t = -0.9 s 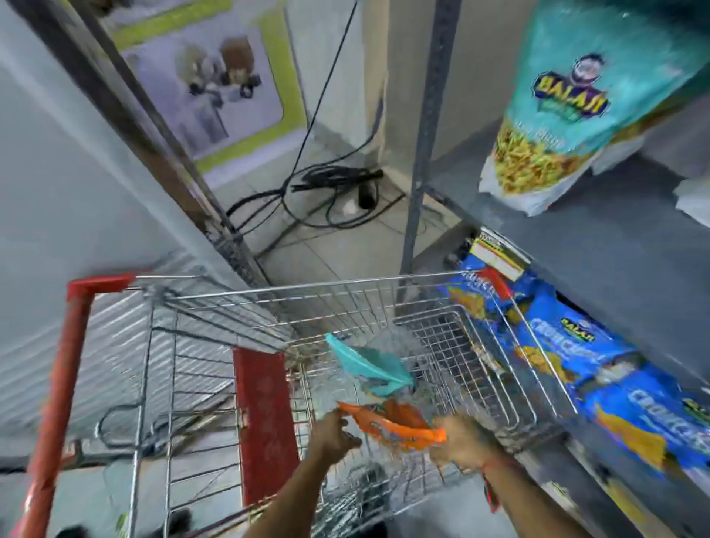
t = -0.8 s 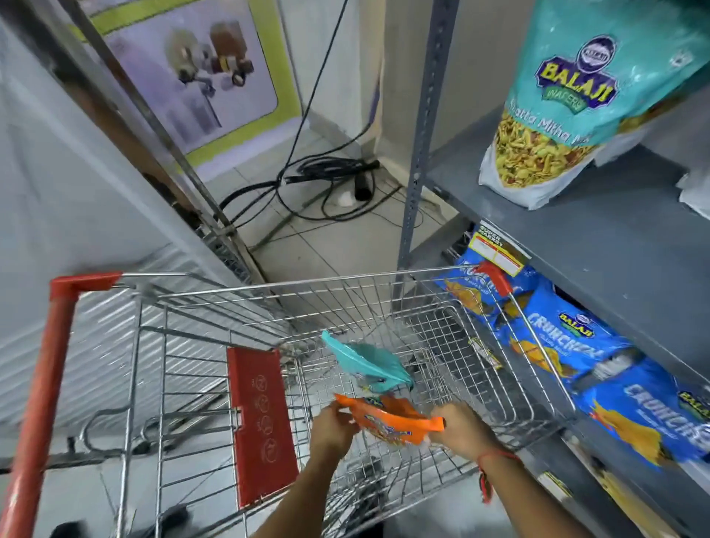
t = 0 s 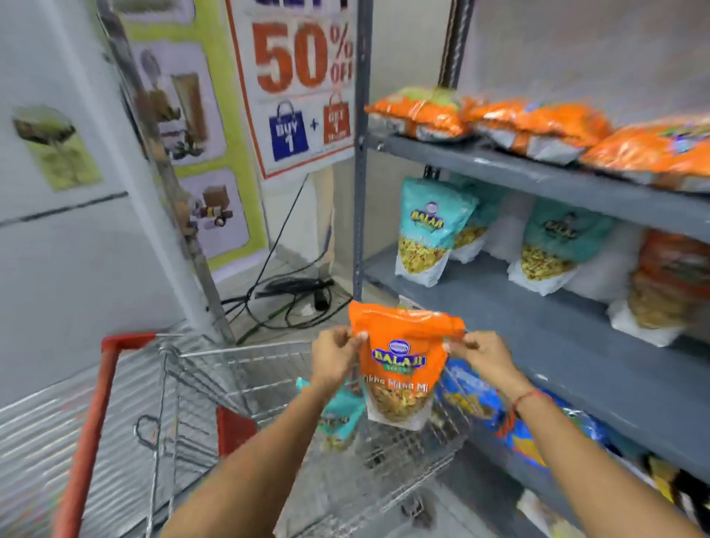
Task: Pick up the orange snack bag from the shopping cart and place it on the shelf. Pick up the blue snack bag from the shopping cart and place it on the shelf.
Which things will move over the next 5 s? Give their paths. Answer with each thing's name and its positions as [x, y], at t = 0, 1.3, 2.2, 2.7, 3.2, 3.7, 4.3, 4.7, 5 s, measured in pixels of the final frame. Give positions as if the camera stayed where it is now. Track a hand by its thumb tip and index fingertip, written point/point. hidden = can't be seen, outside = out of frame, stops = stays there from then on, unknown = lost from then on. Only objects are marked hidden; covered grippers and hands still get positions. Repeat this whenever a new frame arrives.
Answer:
orange Balaji Tikha Mitha Mix snack bag: [399, 364] [589, 301] [674, 345] stops
teal Balaji Khatta Mitha Mix snack bag: [336, 413] [336, 413] [336, 413] [336, 413] [336, 413] [337, 406] [395, 348] [510, 260] [558, 246]
left hand: [368, 336]/[361, 353] [567, 230]/[551, 233] [666, 294]/[657, 296] [497, 270]/[491, 269] [290, 400]/[286, 400] [305, 400]/[304, 400] [363, 322]/[363, 326] [465, 201]/[464, 207] [513, 167]/[518, 167]
right hand: [445, 347]/[461, 360] outside outside [600, 266]/[622, 257] [357, 413]/[381, 386] [361, 417]/[358, 406] [428, 348]/[431, 362] [589, 229]/[586, 251] [659, 207]/[643, 220]

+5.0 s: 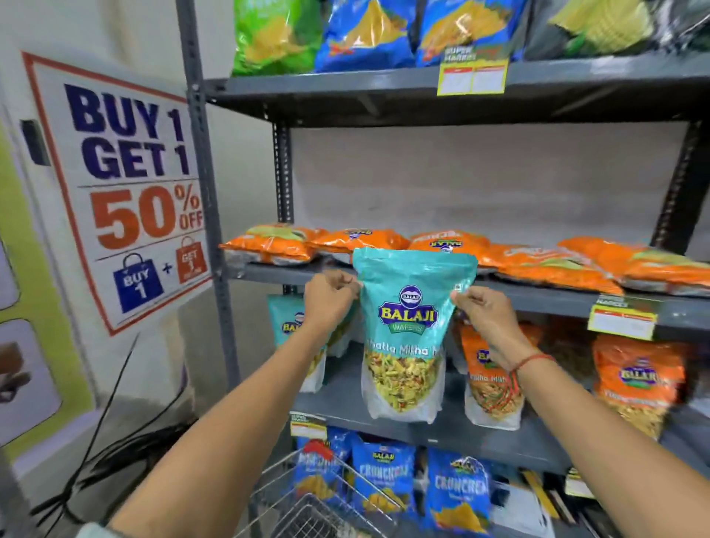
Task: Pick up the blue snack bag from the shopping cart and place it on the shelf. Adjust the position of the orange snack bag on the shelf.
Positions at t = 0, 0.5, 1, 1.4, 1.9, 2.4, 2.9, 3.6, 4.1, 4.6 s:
teal Balaji Khatta Mitha Mix snack bag: [407, 333] [395, 354] [401, 352] [404, 353] [399, 355] stops
orange Balaji Tikha Mitha Mix snack bag: [637, 386] [637, 386] [637, 386] [637, 386] [637, 386] [637, 386] [637, 386] [637, 386] [630, 396] [621, 395]
left hand: [360, 283]/[363, 284] [357, 322]/[359, 326] [369, 329]/[370, 329] [390, 351]/[371, 344] [382, 389]/[370, 374] [441, 391]/[431, 384] [488, 407]/[468, 388] [563, 406]/[552, 397] [612, 433]/[592, 416] [580, 431]/[560, 411]
right hand: [451, 294]/[446, 303] [426, 328]/[430, 338] [429, 334]/[430, 344] [410, 377]/[417, 363] [394, 396]/[405, 374] [459, 406]/[466, 389] [513, 420]/[521, 399] [600, 401]/[608, 397] [629, 435]/[643, 420] [627, 440]/[659, 442]

